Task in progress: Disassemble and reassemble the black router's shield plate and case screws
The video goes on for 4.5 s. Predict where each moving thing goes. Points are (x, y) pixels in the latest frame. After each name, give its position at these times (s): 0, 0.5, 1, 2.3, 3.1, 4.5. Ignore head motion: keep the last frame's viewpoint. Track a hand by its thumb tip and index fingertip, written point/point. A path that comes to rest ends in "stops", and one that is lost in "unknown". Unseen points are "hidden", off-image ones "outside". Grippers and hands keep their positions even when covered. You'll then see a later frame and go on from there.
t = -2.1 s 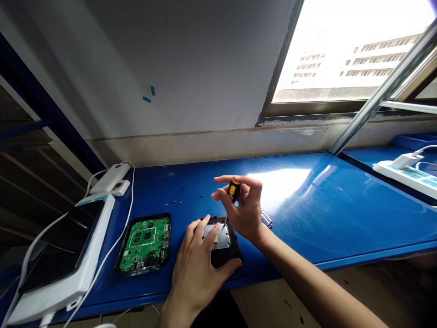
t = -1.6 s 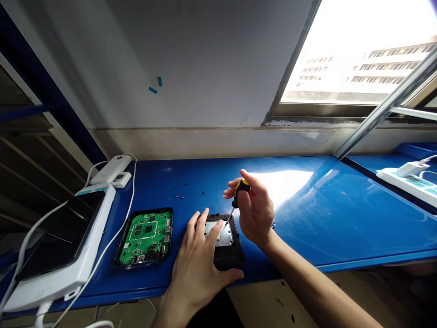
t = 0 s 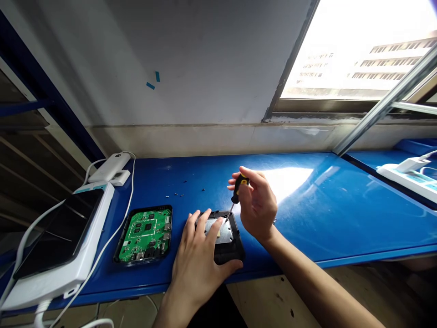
right hand: (243, 186)/(240, 171) (253, 186)/(243, 169) (249, 186)/(241, 168) (247, 187)/(238, 172) (235, 185)/(237, 174) (236, 191)/(238, 175)

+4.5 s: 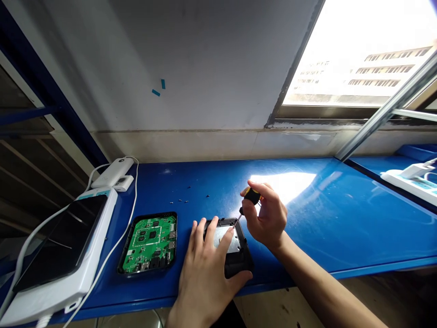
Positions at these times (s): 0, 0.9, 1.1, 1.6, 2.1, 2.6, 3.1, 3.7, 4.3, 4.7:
black and yellow screwdriver: (245, 206) (211, 186) (215, 183) (237, 195) (239, 198) stops
black router case half with metal shield plate: (227, 246) (223, 242) (221, 240) (211, 235) stops
small black screw: (189, 188) (189, 188) (190, 184) (218, 226) (222, 228) stops
left hand: (241, 271)/(233, 231) (243, 257)/(228, 226) (238, 255)/(225, 226) (224, 244)/(214, 223) (224, 245)/(216, 231) (226, 247)/(221, 231) stops
right hand: (244, 199)/(248, 183) (214, 191)/(223, 186) (218, 187)/(229, 181) (245, 177)/(239, 172) stops

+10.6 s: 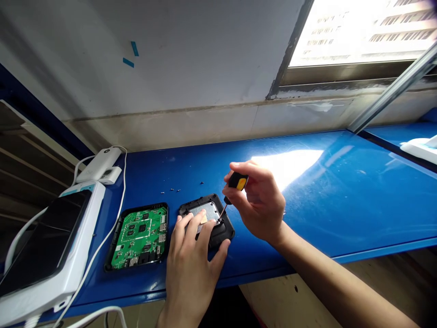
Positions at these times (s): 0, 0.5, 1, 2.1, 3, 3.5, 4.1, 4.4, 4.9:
black and yellow screwdriver: (231, 195) (217, 198) (221, 185) (218, 197) (219, 197) (220, 198) (221, 201) (219, 196) (221, 196)
left hand: (220, 237)/(214, 223) (216, 237)/(210, 220) (218, 233)/(197, 204) (217, 237)/(201, 208) stops
right hand: (225, 190)/(231, 167) (199, 205)/(200, 187) (236, 188)/(217, 167) (222, 191)/(213, 171) (226, 192)/(219, 166) (226, 188)/(221, 169) (226, 192)/(222, 177) (236, 185)/(223, 160) (246, 184)/(221, 167)

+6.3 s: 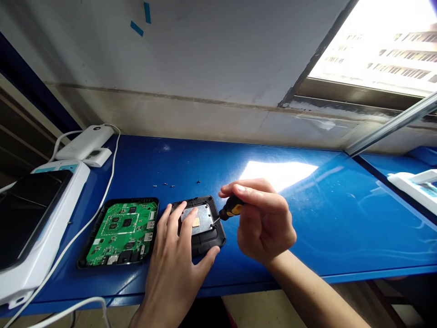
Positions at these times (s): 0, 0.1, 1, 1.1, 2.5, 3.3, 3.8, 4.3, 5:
black and yellow screwdriver: (227, 211) (227, 210) (225, 210) (225, 210) (225, 180) (220, 186) (222, 185) (224, 185) (224, 190)
black router case half with metal shield plate: (197, 226) (197, 226) (198, 226) (197, 226) (207, 228) stops
small black screw: (211, 227) (211, 227) (211, 226) (211, 226) (222, 232) stops
small black screw: (198, 182) (198, 182) (198, 182) (198, 182) (192, 212) (193, 218) (194, 219) stops
left hand: (209, 240)/(196, 210) (209, 241)/(196, 211) (209, 240)/(195, 210) (209, 240)/(195, 210) (204, 249)/(190, 215) (206, 249)/(192, 219) (207, 250)/(194, 225) stops
right hand: (243, 204)/(234, 191) (235, 203)/(235, 188) (229, 199)/(230, 189) (228, 201)/(230, 191) (241, 168)/(243, 153) (233, 170)/(233, 160) (235, 170)/(235, 161) (236, 169)/(235, 160) (235, 178)/(237, 164)

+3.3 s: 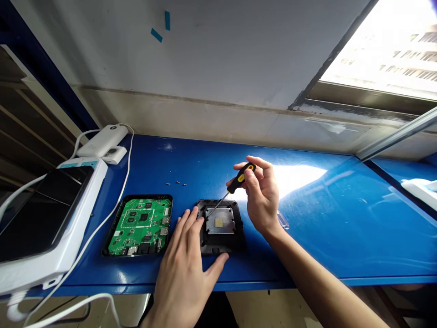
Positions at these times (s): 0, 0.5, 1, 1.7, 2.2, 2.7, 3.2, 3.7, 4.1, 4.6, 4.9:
black and yellow screwdriver: (234, 186) (236, 185) (238, 185) (240, 189) (221, 194) (225, 202) (222, 206) (219, 200) stops
small black screw: (208, 216) (208, 217) (209, 219) (211, 219) (208, 221) (204, 224) (204, 226) (205, 227) (202, 227) stops
right hand: (248, 171)/(247, 161) (250, 171)/(249, 162) (250, 170)/(250, 162) (251, 179)/(254, 165) (217, 199)/(215, 175) (208, 200)/(220, 178) (223, 204)/(215, 181) (228, 188)/(219, 162) (203, 198)/(208, 185) (225, 199)/(218, 180) (236, 192)/(219, 175)

